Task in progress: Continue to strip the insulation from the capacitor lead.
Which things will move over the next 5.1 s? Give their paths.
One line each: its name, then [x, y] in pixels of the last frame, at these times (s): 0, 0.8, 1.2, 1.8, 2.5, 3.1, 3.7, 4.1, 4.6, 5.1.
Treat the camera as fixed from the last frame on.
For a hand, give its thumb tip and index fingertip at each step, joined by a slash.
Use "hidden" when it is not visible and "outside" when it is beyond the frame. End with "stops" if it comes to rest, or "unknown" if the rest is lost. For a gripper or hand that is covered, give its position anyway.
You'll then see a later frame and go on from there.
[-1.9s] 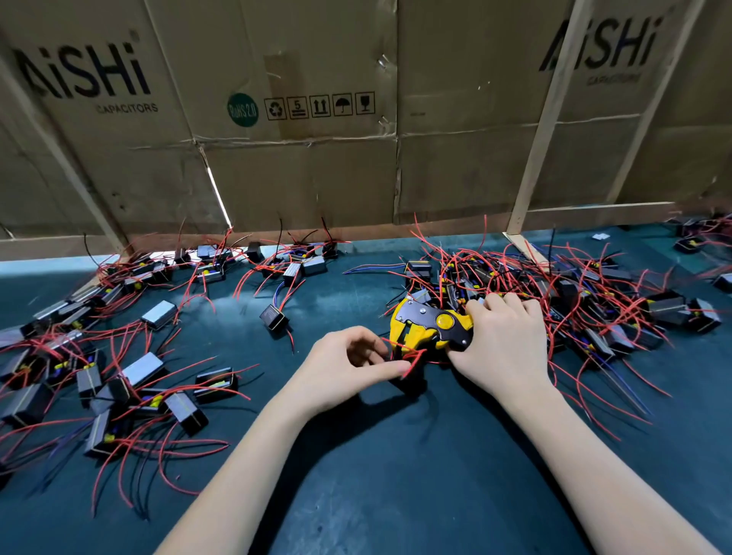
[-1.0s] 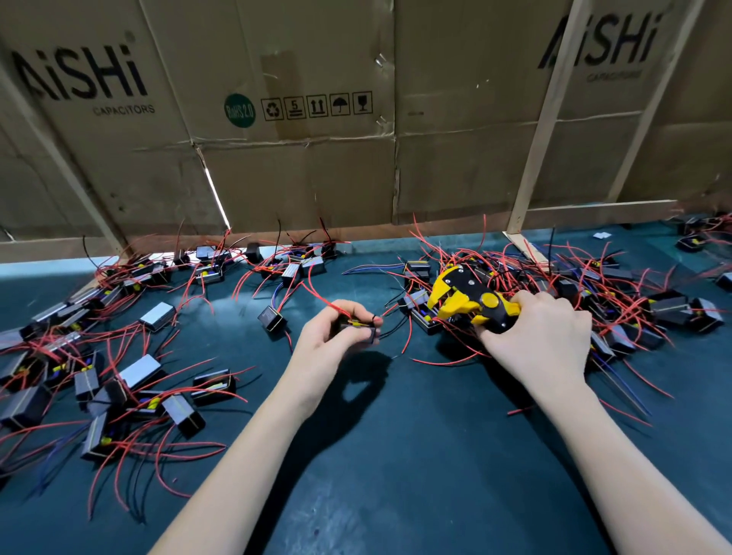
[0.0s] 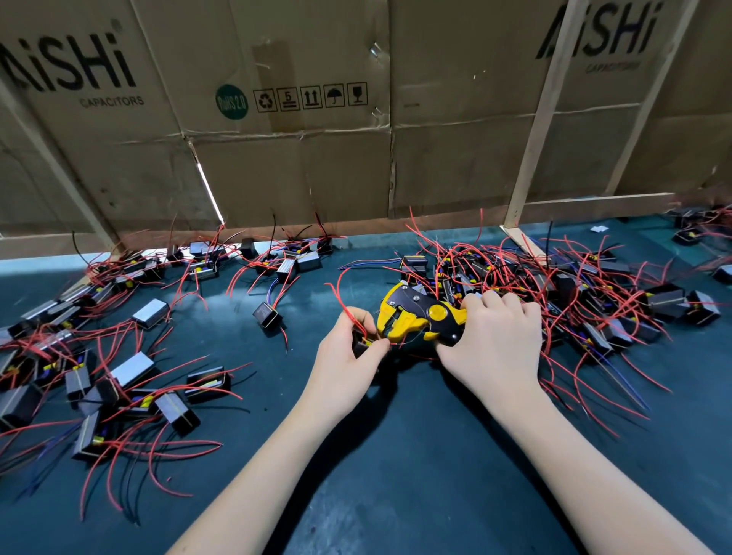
yellow and black wire stripper: [436, 315] [433, 318] [441, 315] [437, 322] [488, 281] [428, 308] [462, 291] [454, 295] [458, 293] [463, 299]
black capacitor with wire leads: [364, 346] [372, 349] [369, 338] [375, 342] [412, 334] hidden hidden hidden hidden hidden
black capacitor with wire leads: [267, 317] [267, 317] [267, 317] [267, 317] [267, 317] [269, 319] [307, 336] [315, 348] [338, 351] [366, 364]
left hand: [388, 344]/[374, 336] [385, 351]/[375, 327] [396, 342]/[380, 331] [401, 354]/[370, 324] [365, 365]/[368, 294] [292, 316]/[275, 306] [304, 349]/[317, 316] [324, 350]/[332, 343] [357, 342]/[356, 344] [375, 343]/[373, 346]
right hand: [448, 338]/[475, 325] [444, 344]/[471, 333] [444, 340]/[475, 336] [439, 344]/[470, 342] [467, 291]/[503, 309] [417, 296]/[404, 358] [441, 289]/[412, 316] [426, 308]/[428, 337] [429, 309]/[462, 325] [463, 326]/[504, 312]

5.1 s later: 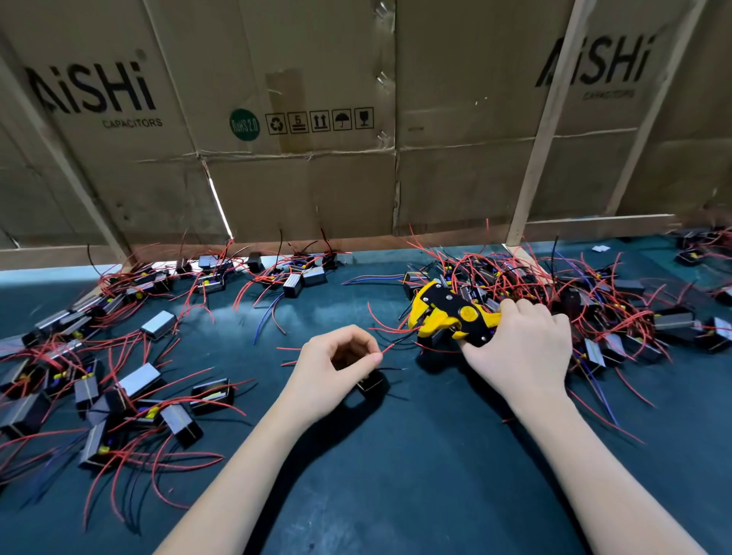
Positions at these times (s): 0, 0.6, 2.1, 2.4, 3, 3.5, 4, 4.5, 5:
yellow and black wire stripper: [464, 316] [443, 326] [449, 328] [439, 332] [450, 322] [465, 308] [434, 319] [445, 315] [438, 322]
black capacitor with wire leads: [367, 379] [377, 385] [367, 387] [368, 387] [355, 392] [379, 340] [379, 340] hidden hidden
black capacitor with red and blue leads: [293, 285] [293, 285] [293, 285] [293, 285] [293, 285] [293, 285] [293, 285] [295, 282] [340, 350]
left hand: [377, 359]/[375, 362] [380, 361]/[378, 363] [385, 360]/[382, 367] [383, 359]/[381, 367] [382, 361]/[381, 364] [292, 319]/[296, 286] [214, 320]/[220, 307] [309, 296]/[298, 277] [321, 359]/[341, 364]
right hand: [464, 344]/[505, 330] [443, 353]/[481, 338] [446, 353]/[481, 335] [440, 359]/[471, 348] [447, 354]/[480, 337] [437, 321]/[471, 335] [422, 315]/[413, 357] [409, 330]/[415, 362] [404, 357]/[404, 361]

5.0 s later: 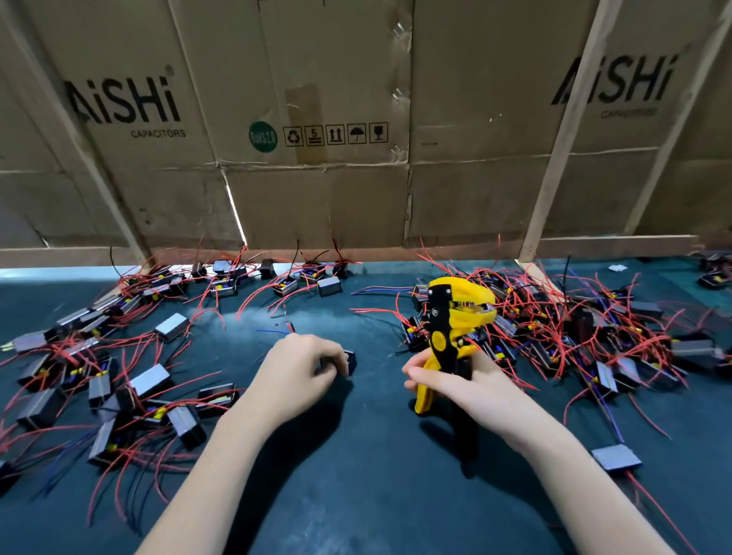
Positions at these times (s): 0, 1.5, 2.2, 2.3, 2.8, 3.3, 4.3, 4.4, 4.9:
yellow and black wire stripper: [444, 338] [476, 329] [454, 338] [450, 337] [445, 342] [439, 346] [430, 347] [428, 348] [394, 341]
black capacitor with red and blue leads: [344, 362] [342, 403] [343, 419] [343, 420] [345, 420] [340, 422] [331, 429] [335, 430] [330, 415]
left hand: [326, 369]/[345, 375] [382, 360]/[379, 371] [388, 367]/[380, 394] [387, 368]/[374, 394] [378, 371]/[362, 393] [376, 372]/[363, 391] [374, 369]/[374, 379] [380, 368]/[375, 376] [350, 334]/[343, 366]
right hand: [408, 372]/[408, 376] [453, 341]/[487, 359] [445, 361]/[485, 353] [442, 364]/[484, 352] [439, 368]/[478, 352] [434, 375]/[471, 374] [416, 371]/[454, 375] [415, 374]/[453, 370] [417, 384]/[436, 336]

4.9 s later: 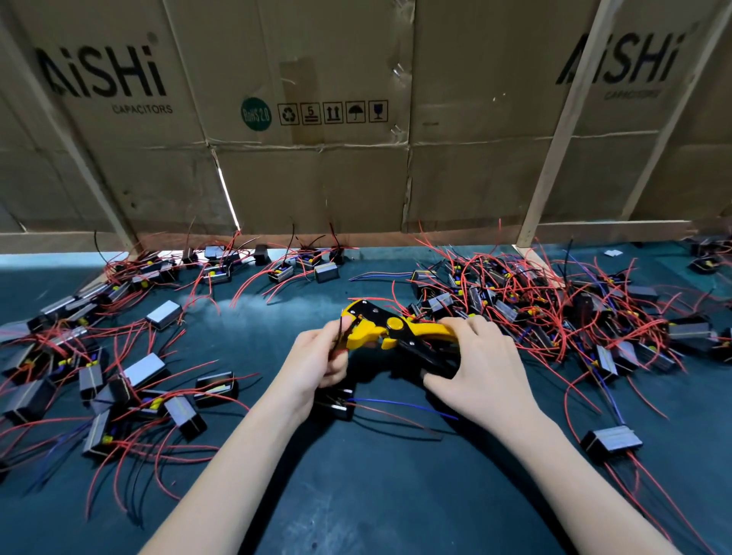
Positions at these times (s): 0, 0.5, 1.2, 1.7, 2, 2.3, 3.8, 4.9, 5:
yellow and black wire stripper: [396, 327] [443, 307] [471, 291] [453, 298] [442, 304] [432, 309] [443, 308] [478, 289] [477, 290]
black capacitor with red and blue leads: [335, 403] [347, 390] [337, 396] hidden hidden hidden hidden [364, 327] [364, 327]
left hand: [352, 321]/[346, 352] [371, 321]/[374, 347] [357, 318]/[373, 340] [384, 342]/[399, 343] [382, 336]/[373, 351] [379, 335]/[362, 361] [384, 347]/[378, 374] [307, 333]/[294, 347] [329, 339]/[325, 332]
right hand: [420, 369]/[438, 321] [441, 336]/[480, 327] [468, 324]/[511, 310] [453, 331]/[494, 315] [447, 341]/[489, 320] [444, 344]/[480, 320] [450, 334]/[495, 314] [472, 317]/[515, 302] [471, 317]/[515, 302]

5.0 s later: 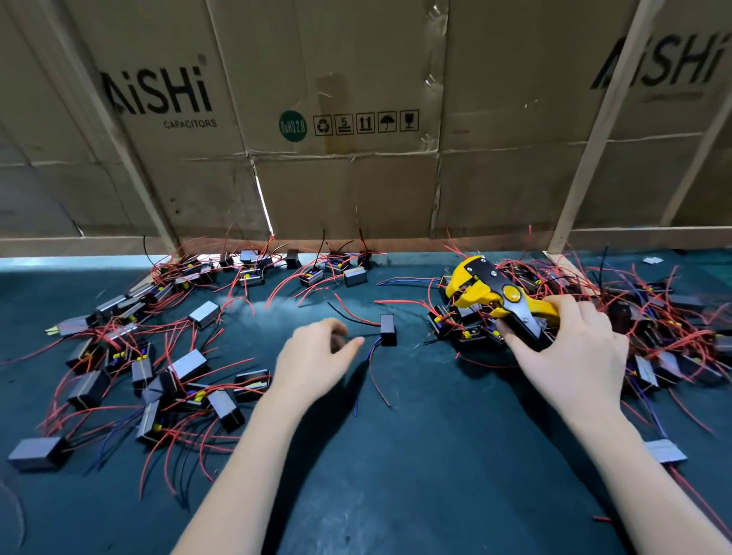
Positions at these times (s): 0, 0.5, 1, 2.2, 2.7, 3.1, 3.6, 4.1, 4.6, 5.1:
yellow and black wire stripper: [508, 295] [497, 296] [468, 318] [468, 318] [468, 322] [460, 322] [457, 327] [468, 317] [477, 316] [467, 321]
black capacitor with wire leads: [355, 276] [355, 276] [360, 281] [384, 356] [383, 359] [385, 359] [385, 360] [396, 363] [388, 363] [383, 363]
left hand: [359, 341]/[355, 335] [325, 286]/[329, 266] [365, 289]/[362, 277] [403, 356]/[405, 359] [399, 351]/[402, 359] [403, 354]/[405, 361] [406, 356]/[407, 363] [393, 347]/[408, 343] [406, 355]/[410, 341] [402, 353]/[411, 346]
right hand: [502, 322]/[547, 309] [493, 326]/[536, 310] [472, 351]/[513, 326] [478, 354]/[516, 326] [489, 354]/[520, 323] [478, 355]/[513, 327] [477, 358]/[512, 340] [482, 342]/[521, 320] [495, 344]/[531, 317] [492, 353]/[524, 322]

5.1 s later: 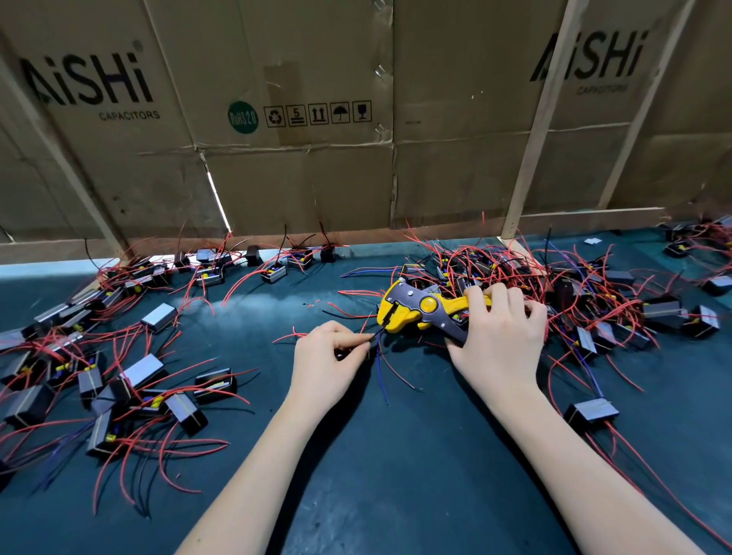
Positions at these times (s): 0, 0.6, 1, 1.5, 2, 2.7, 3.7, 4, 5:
yellow and black wire stripper: [427, 307] [419, 311] [425, 309] [427, 305] [416, 311] [416, 311] [508, 254] [526, 255] [448, 278]
black capacitor with wire leads: [348, 352] [348, 352] [359, 352] [347, 348] [349, 348] [349, 348] [379, 339] [433, 289] hidden
black capacitor with wire leads: [273, 272] [273, 272] [273, 272] [273, 272] [273, 272] [273, 272] [273, 272] [273, 272] [276, 290]
left hand: [365, 342]/[374, 334] [366, 342]/[373, 336] [358, 335]/[361, 330] [363, 343]/[365, 345] [363, 340]/[365, 346] [365, 342]/[366, 346] [385, 332]/[380, 330] [450, 309]/[443, 309] [284, 312]/[291, 318]
right hand: [452, 335]/[479, 303] [438, 341]/[470, 325] [443, 340]/[473, 318] [438, 334]/[474, 309] [431, 339]/[462, 313] [431, 339]/[463, 318] [490, 272]/[519, 273] [501, 274]/[526, 278] [443, 294]/[419, 320]

